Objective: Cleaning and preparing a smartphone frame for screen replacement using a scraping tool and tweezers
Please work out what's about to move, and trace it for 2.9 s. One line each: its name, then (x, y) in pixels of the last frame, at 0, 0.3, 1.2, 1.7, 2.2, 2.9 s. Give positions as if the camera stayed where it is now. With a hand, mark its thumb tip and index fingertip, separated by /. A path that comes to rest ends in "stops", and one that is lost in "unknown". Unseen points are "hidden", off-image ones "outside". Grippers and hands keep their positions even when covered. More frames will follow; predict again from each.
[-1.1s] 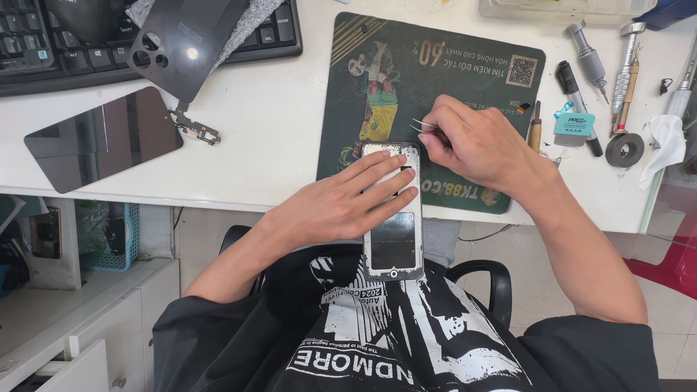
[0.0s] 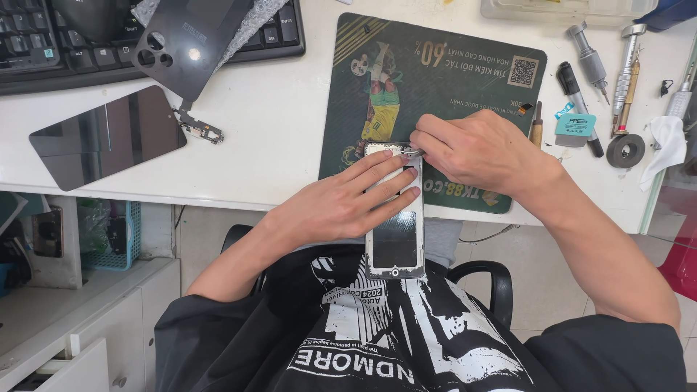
metal tweezers: (418, 152) (419, 155) (438, 143) (442, 142) (420, 148) (458, 132)
right hand: (427, 142)/(436, 146) (426, 146)/(434, 150) (436, 138)/(438, 144) (426, 145)/(427, 139) (427, 142)/(431, 140) (447, 124)/(443, 121)

